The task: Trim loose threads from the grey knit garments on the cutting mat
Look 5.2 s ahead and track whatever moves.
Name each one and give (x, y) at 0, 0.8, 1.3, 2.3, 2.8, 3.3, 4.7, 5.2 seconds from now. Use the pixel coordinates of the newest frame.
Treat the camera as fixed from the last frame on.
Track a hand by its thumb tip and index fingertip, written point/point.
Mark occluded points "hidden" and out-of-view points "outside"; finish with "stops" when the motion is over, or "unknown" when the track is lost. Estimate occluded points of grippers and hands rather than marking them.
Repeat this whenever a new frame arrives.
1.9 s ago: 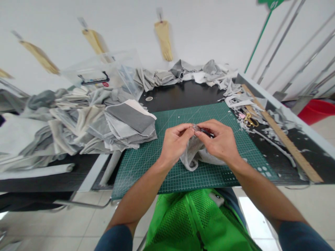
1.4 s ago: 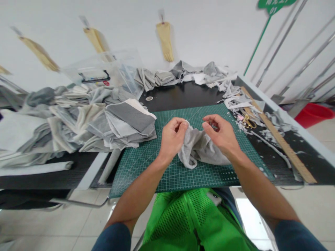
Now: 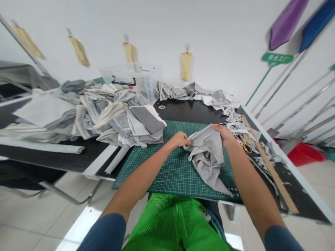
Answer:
grey knit fabric piece: (208, 153) (203, 151) (199, 153) (201, 154) (202, 147) (200, 150) (201, 137) (200, 142)
blue thread snips: hidden hidden (205, 140) (207, 142) (217, 134) (209, 143) (232, 125) (230, 124)
left hand: (191, 143)/(187, 140) (182, 125)/(183, 120) (178, 125)/(177, 124) (190, 136)/(192, 131) (186, 132)/(179, 116) (191, 140)/(191, 130) (173, 116)/(176, 115) (179, 118)/(178, 117)
right hand: (210, 127)/(213, 128) (219, 133)/(219, 136) (201, 140)/(201, 142) (205, 144)/(205, 146) (216, 134)/(214, 133) (209, 146)/(209, 147) (224, 125)/(228, 130) (220, 122)/(225, 127)

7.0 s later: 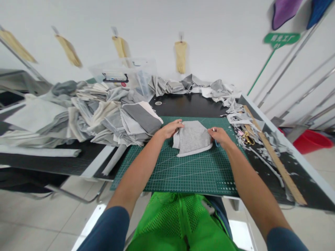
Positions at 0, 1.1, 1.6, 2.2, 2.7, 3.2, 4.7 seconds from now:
grey knit fabric piece: (193, 138) (192, 134) (174, 121) (145, 119) (132, 118) (139, 123) (139, 123)
blue thread snips: (214, 130) (211, 133) (188, 121) (165, 126) (152, 127) (187, 123) (212, 137)
left hand: (184, 127)/(184, 121) (185, 137)/(184, 119) (171, 126)/(175, 120) (158, 130)/(159, 123) (147, 128)/(150, 126) (175, 124)/(176, 124) (196, 107)/(195, 103)
right hand: (207, 131)/(209, 135) (205, 135)/(208, 137) (185, 122)/(184, 123) (162, 128)/(160, 125) (149, 132)/(147, 129) (189, 126)/(187, 124) (209, 97)/(215, 95)

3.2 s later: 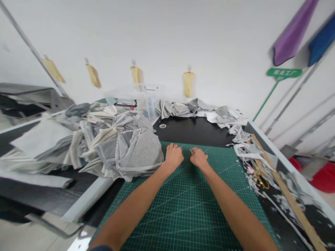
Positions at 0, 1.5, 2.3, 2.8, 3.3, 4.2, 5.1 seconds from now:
blue thread snips: (192, 151) (219, 170) (219, 170) (217, 165) (216, 160) (209, 165) (211, 170)
grey knit fabric piece: (224, 112) (221, 113) (204, 121) (190, 137) (190, 146) (190, 164) (195, 182)
white fabric pieces: (214, 117) (214, 117) (213, 120) (198, 133) (201, 156) stops
left hand: (179, 154)/(180, 153) (202, 133)/(200, 129) (194, 136)/(195, 125) (191, 157)/(193, 142) (189, 163)/(193, 159) (197, 167)/(196, 172) (194, 170)/(195, 169)
right hand: (193, 156)/(191, 154) (215, 122)/(221, 120) (205, 135)/(205, 132) (199, 156)/(197, 148) (216, 166)/(216, 163) (204, 174)/(203, 161) (202, 176)/(201, 164)

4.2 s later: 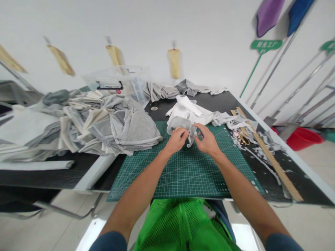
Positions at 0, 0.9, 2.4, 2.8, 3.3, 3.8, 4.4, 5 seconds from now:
blue thread snips: (199, 132) (201, 135) (207, 134) (207, 136) (206, 137) (196, 142) (195, 140) (196, 136)
grey knit fabric piece: (182, 128) (187, 140) (188, 145) (189, 146) (189, 147) (187, 149) (183, 153) (178, 154)
left hand: (189, 132)/(188, 137) (186, 135)/(187, 134) (191, 137)/(190, 140) (191, 143)/(189, 139) (192, 142)/(191, 140) (185, 139)/(186, 140) (181, 138)/(184, 138) (182, 137)/(179, 130)
right hand: (195, 137)/(193, 127) (193, 138)/(192, 130) (198, 131)/(198, 133) (199, 131)/(201, 134) (201, 130)/(200, 136) (196, 143)/(191, 142) (195, 142)/(185, 138) (193, 138)/(188, 134)

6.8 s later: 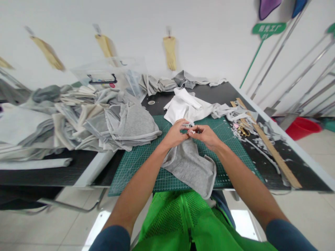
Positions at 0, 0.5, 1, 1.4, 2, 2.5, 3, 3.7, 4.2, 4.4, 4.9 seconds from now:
grey knit fabric piece: (192, 166) (189, 162) (188, 161) (188, 160) (189, 161) (189, 161) (190, 160) (191, 161) (190, 161) (191, 162) (188, 156)
left hand: (191, 136)/(190, 124) (194, 131)/(191, 132) (189, 127)/(187, 128) (187, 124)/(186, 125) (189, 125)/(188, 128) (190, 127)/(190, 129) (192, 128)/(192, 131) (192, 128)/(193, 130) (192, 128)/(193, 130) (192, 128)/(193, 130) (184, 121)/(185, 124)
right hand: (188, 134)/(189, 134) (192, 126)/(195, 130) (192, 135)/(189, 131) (190, 133)/(185, 129) (191, 130)/(189, 134) (191, 130)/(192, 137) (191, 130)/(188, 131) (191, 130)/(188, 132) stops

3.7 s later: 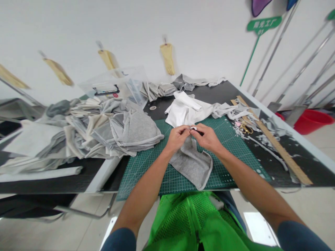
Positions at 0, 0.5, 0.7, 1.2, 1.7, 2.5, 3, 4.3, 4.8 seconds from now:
grey knit fabric piece: (193, 162) (192, 163) (193, 163) (190, 158) (184, 151) (181, 151) stops
left hand: (192, 129)/(193, 132) (192, 130)/(193, 132) (192, 130)/(193, 132) (183, 123)/(184, 126) (166, 120)/(169, 123) (191, 136)/(187, 136) (195, 134)/(193, 135) (189, 129)/(180, 132) (187, 126)/(179, 132)
right hand: (191, 132)/(189, 133) (191, 131)/(190, 135) (191, 131)/(190, 135) (190, 131)/(191, 132) (197, 142)/(198, 140) (192, 132)/(193, 129) (189, 132)/(191, 129) (192, 129)/(191, 126) (190, 131)/(190, 128)

